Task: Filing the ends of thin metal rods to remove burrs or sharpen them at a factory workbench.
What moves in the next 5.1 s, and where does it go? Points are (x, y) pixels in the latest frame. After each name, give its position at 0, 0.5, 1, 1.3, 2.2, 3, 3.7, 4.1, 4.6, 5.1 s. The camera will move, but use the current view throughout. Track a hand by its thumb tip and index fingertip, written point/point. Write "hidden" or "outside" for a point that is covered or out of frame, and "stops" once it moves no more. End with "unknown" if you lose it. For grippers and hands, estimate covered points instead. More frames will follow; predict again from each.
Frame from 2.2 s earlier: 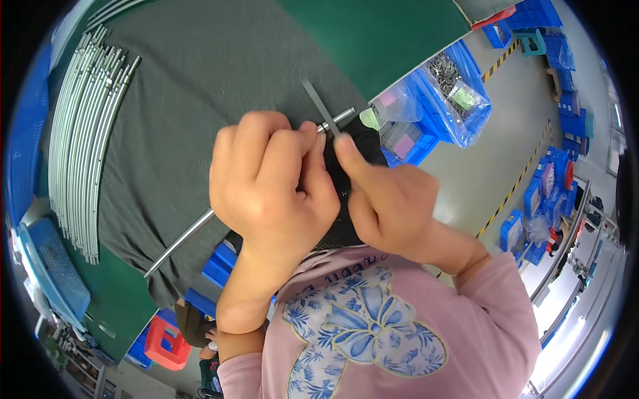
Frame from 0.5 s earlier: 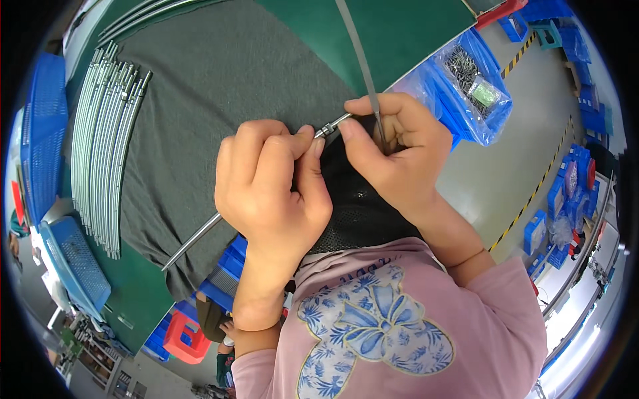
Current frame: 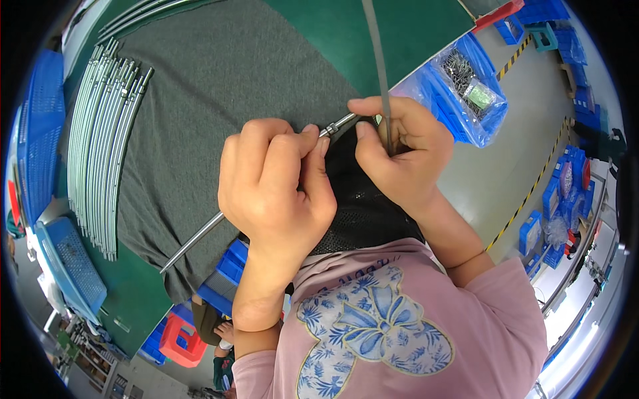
flat metal hand file: (381, 68) (465, 44) (361, 62) (362, 63) (340, 126) (341, 125) (327, 105) (335, 123) (346, 133) (343, 125)
left hand: (313, 140)/(310, 142) (308, 155)/(300, 156) (309, 146)/(309, 145) (308, 139)/(312, 131) (318, 134)/(319, 130) (318, 132)/(317, 137) (315, 133)/(317, 134) (314, 135)/(315, 138) stops
right hand: (358, 122)/(360, 105) (419, 86)/(420, 85) (351, 117)/(352, 119) (348, 114)/(349, 102) (364, 164)/(360, 176) (362, 162)/(357, 181) (343, 156)/(343, 168) (350, 162)/(350, 178) (361, 167)/(361, 191) (362, 159)/(357, 181)

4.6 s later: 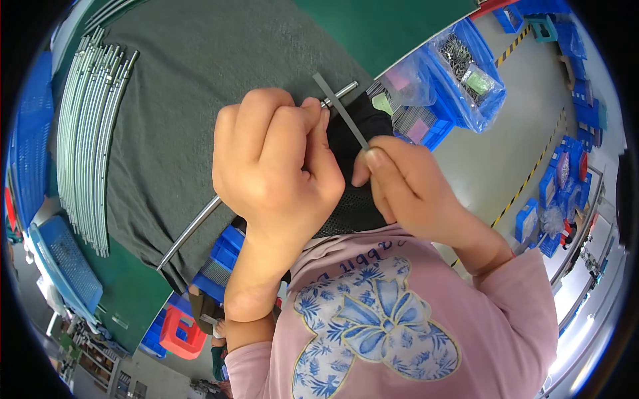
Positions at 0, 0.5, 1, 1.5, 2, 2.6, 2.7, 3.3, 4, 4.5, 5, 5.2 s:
flat metal hand file: (342, 112) (339, 103) (334, 104) (319, 79) (314, 78) (310, 74) (334, 110) (387, 69) (432, 67) (415, 56) (413, 59) (367, 92)
left hand: (311, 112)/(310, 115) (311, 109)/(311, 117) (310, 112)/(310, 113) (309, 112)/(307, 118) (310, 110)/(310, 122) (307, 109)/(306, 118) (306, 112)/(306, 120) (300, 113)/(296, 116) (307, 108)/(306, 114) (306, 123)/(305, 115) (308, 124)/(305, 121) (314, 122)/(310, 121)
right hand: (359, 148)/(358, 172) (360, 138)/(354, 163) (352, 143)/(349, 167) (350, 140)/(348, 166) (354, 132)/(351, 162) (343, 128)/(339, 158) (348, 143)/(343, 169) (358, 106)/(354, 91) (361, 74)/(381, 90) (370, 82)/(379, 87) (360, 109)/(365, 110) (327, 106)/(343, 116)

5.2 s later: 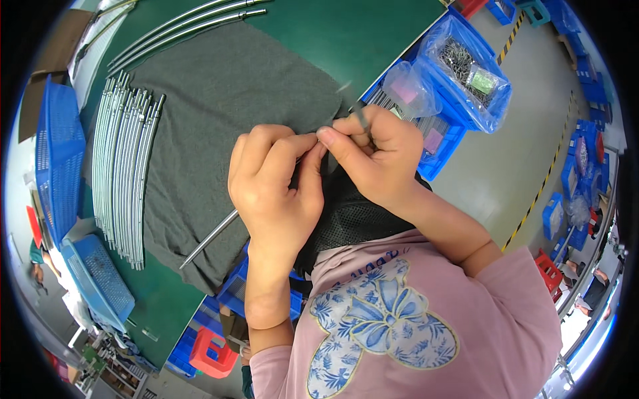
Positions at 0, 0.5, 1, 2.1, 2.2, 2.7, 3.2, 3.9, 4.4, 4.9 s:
thin steel rod with collar: (262, 186) (257, 194) (142, 347) (262, 188) (264, 185) stops
flat metal hand file: (357, 112) (422, 61) (245, 152) (345, 90) (353, 106) (349, 124) (356, 148) (344, 141) (349, 143) (327, 118)
right hand: (325, 129)/(340, 136) (385, 89)/(393, 96) (257, 196)/(247, 202) (362, 121)/(359, 148) (376, 141)/(369, 161) (387, 160)/(375, 127) (398, 188)/(377, 168) (394, 192)/(365, 163) (390, 188)/(360, 159) (384, 177)/(348, 142)

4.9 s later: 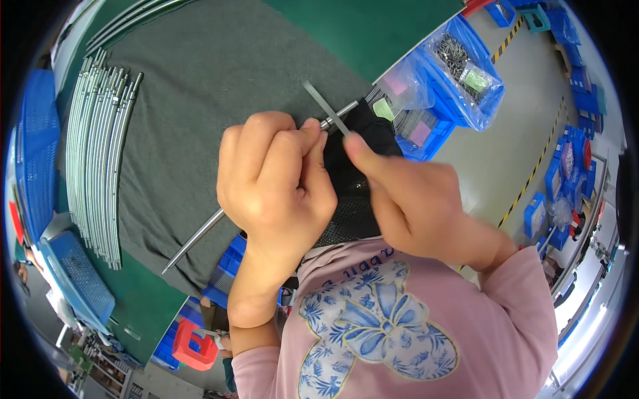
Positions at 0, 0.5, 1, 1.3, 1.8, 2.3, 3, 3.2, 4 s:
flat metal hand file: (327, 109) (323, 105) (341, 125) (335, 120) (341, 129) (335, 112) (349, 130) (331, 107) (314, 89)
right hand: (384, 176)/(351, 137) (390, 179)/(357, 141) (397, 185)/(366, 148) (393, 182)/(362, 144) (367, 170)/(346, 140) (368, 168)/(348, 140) (386, 180)/(357, 143) (388, 173)/(353, 135) (367, 168)/(340, 131)

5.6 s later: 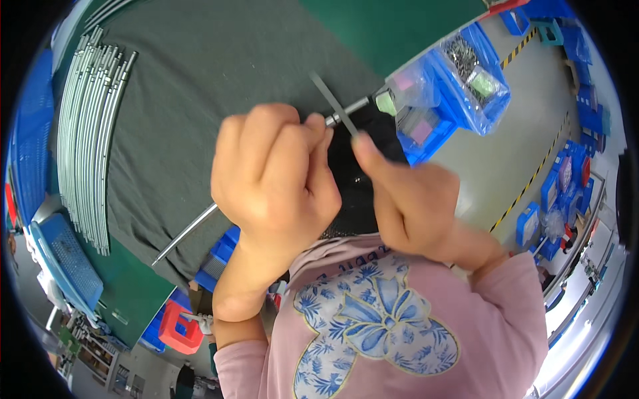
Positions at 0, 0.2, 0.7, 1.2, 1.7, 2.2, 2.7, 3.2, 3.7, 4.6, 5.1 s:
flat metal hand file: (334, 104) (340, 118) (409, 115) (428, 78) (418, 78) (408, 78) (385, 72) (381, 76) (328, 112) (334, 112) (335, 115)
left hand: (312, 127)/(311, 134) (311, 128)/(308, 134) (303, 133)/(303, 136) (301, 131)/(299, 132) (306, 130)/(309, 132) (300, 137)/(303, 130) (304, 141)/(295, 132) (306, 139)/(301, 130) (309, 132)/(308, 122) (313, 129)/(314, 127) unknown
right hand: (381, 171)/(352, 139) (386, 174)/(358, 138) (386, 152)/(391, 117) (359, 118)/(362, 113) (378, 92)/(392, 99) (347, 115)/(350, 94) (345, 116)/(347, 98) (363, 122)/(363, 113) (353, 154)/(341, 152) (349, 151)/(336, 149) (342, 143)/(333, 147)

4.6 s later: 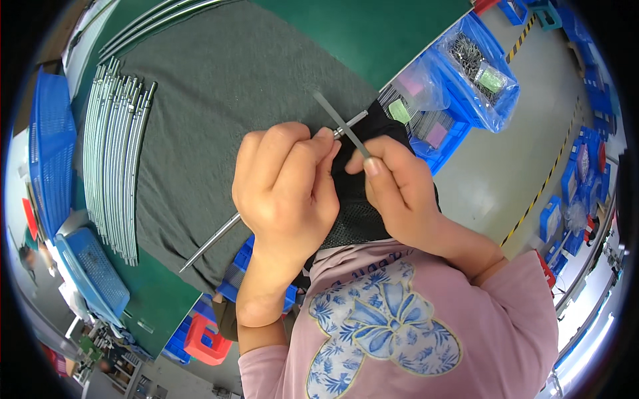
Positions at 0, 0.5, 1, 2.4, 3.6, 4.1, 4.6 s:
flat metal hand file: (342, 125) (345, 127) (395, 131) (346, 122) (351, 119) (360, 129) (363, 127)
right hand: (359, 160)/(347, 159) (353, 153)/(345, 157) (390, 158)/(379, 163) (395, 176)/(358, 138) (364, 151)/(351, 131) (360, 149)/(346, 132) (372, 155)/(352, 133)

